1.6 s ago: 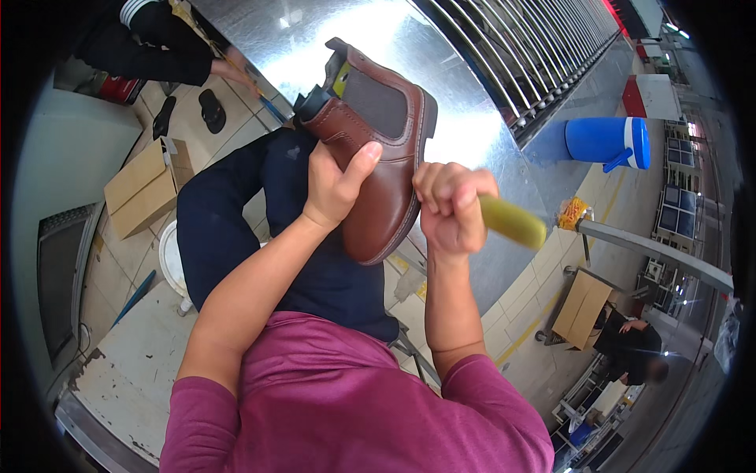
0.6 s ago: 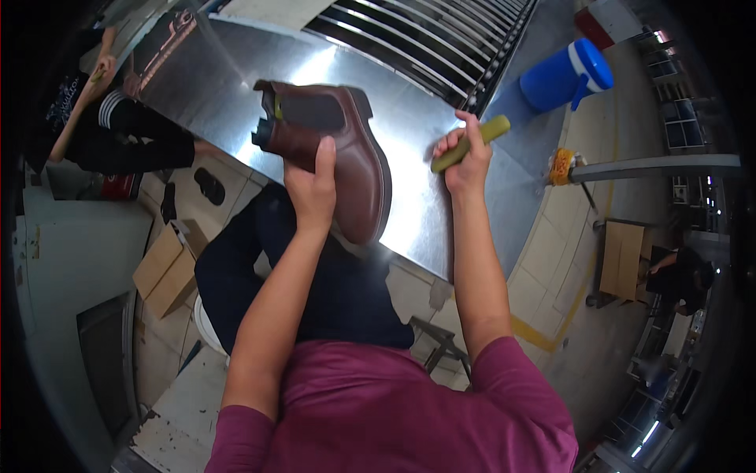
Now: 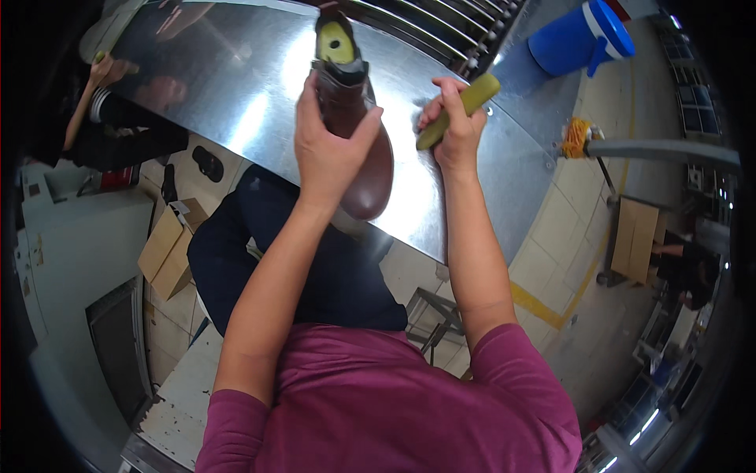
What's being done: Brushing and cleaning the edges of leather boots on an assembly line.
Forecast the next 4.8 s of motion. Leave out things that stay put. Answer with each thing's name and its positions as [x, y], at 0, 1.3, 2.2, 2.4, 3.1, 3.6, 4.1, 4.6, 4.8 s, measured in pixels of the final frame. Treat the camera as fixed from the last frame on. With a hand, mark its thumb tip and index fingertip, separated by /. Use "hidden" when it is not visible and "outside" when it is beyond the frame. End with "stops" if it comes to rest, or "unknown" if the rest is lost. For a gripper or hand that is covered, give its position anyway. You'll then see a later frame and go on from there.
brown leather ankle boot: [350, 118] [362, 160] [334, 130] [213, 198] outside outside outside hidden hidden
olive-green hand brush: [457, 112] [471, 121] [478, 110] [479, 121] [452, 139] [485, 124] [470, 126] [454, 129] [483, 124]
left hand: [379, 117]/[323, 75] [352, 195]/[399, 169] [360, 153]/[366, 107] [211, 197]/[181, 174] outside outside outside outside [149, 413]/[136, 425]
right hand: [450, 85]/[439, 83] [464, 96]/[453, 94] [471, 90]/[461, 82] [476, 88]/[470, 91] [469, 93]/[467, 97] [485, 97]/[475, 88] [476, 93]/[461, 99] [475, 88]/[459, 91] [493, 95]/[471, 91]

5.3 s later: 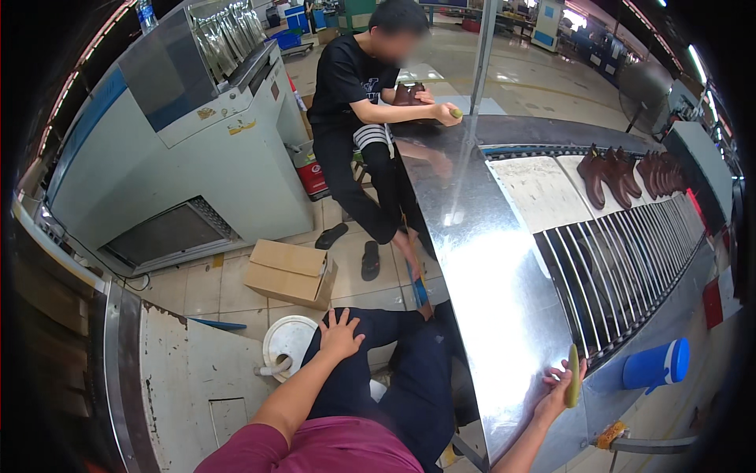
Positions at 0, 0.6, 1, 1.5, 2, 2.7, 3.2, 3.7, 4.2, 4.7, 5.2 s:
olive-green hand brush: [573, 376] [566, 382] [574, 385] [566, 377] [548, 368] [558, 357] [547, 356] [540, 345] [544, 346] stops
left hand: [363, 337]/[357, 318] [350, 311]/[340, 307] [383, 354]/[380, 335] [395, 358]/[395, 347] [402, 353]/[400, 343] [389, 354]/[389, 345] [385, 351]/[385, 340] [375, 340]/[376, 334] stops
right hand: [576, 373]/[583, 362] [561, 367]/[569, 364] [573, 376]/[576, 362] [575, 372]/[574, 363] [545, 355]/[551, 351] [561, 343]/[565, 336] [554, 342]/[547, 338] [545, 331]/[539, 328] stops

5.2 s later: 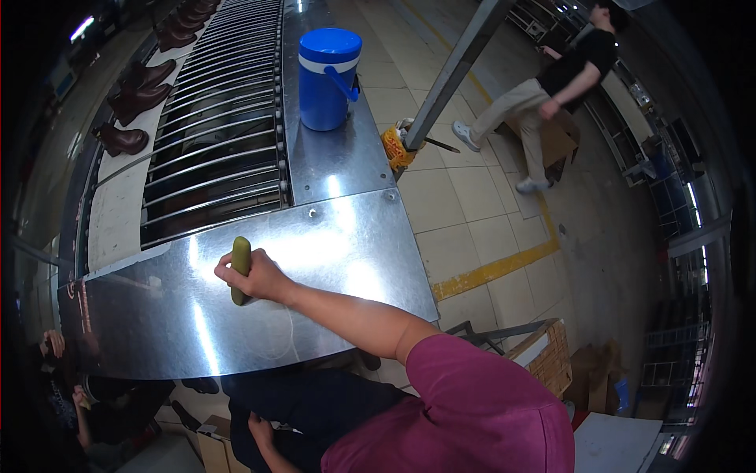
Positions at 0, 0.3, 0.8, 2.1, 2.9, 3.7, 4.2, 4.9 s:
right hand: [217, 274]/[222, 272] [217, 274]/[222, 273] [215, 273]/[220, 273] [223, 270]/[227, 265] [223, 269]/[227, 264] [222, 267]/[226, 264] [221, 268]/[224, 264] [229, 260]/[230, 257]

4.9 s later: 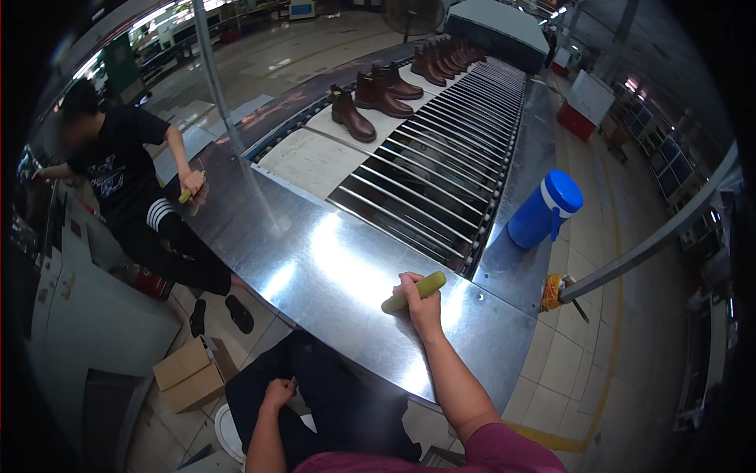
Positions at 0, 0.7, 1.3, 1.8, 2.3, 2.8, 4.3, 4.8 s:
olive-green hand brush: [413, 292] [418, 292] [420, 293] [418, 293] [418, 291] [423, 292] [408, 279] [392, 285]
left hand: [294, 382]/[295, 389] [299, 380]/[296, 382] [299, 381]/[297, 381] [299, 380]/[296, 381] [294, 382]/[298, 381] [298, 386]/[304, 383] [298, 382]/[298, 377] [302, 367]/[300, 375]
right hand: [405, 280]/[402, 279] [409, 278]/[406, 277] [412, 279]/[407, 278] [410, 278]/[406, 277] [411, 277]/[407, 277] [413, 279]/[411, 277] [398, 279]/[401, 268] [387, 287]/[388, 279]

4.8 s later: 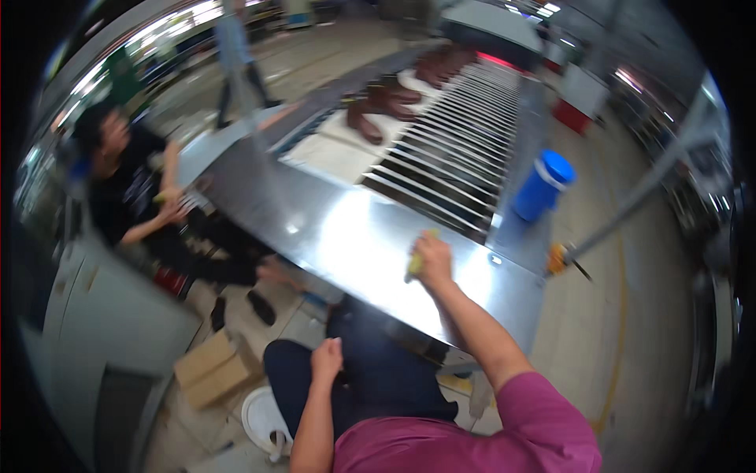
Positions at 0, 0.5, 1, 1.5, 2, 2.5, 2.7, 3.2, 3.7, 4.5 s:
olive-green hand brush: [419, 257] [424, 252] [425, 250] [426, 252] [426, 253] [430, 254] [428, 253] [441, 245] [433, 250] [429, 248]
left hand: [338, 339]/[335, 349] [329, 344]/[327, 346] [331, 349]/[332, 346] [337, 349]/[336, 345] [330, 349]/[331, 347] [336, 348]/[335, 342] [342, 339]/[340, 330] [352, 342]/[345, 329] [247, 337]/[241, 325] [218, 319]/[218, 309]
right hand: [415, 260]/[417, 252] [418, 259]/[420, 248] [417, 255]/[420, 244] [418, 252]/[422, 243] [420, 251]/[424, 241] [421, 253]/[425, 244] [428, 247]/[429, 244] [433, 239]/[435, 234] [424, 250]/[429, 237] [418, 251]/[426, 237]

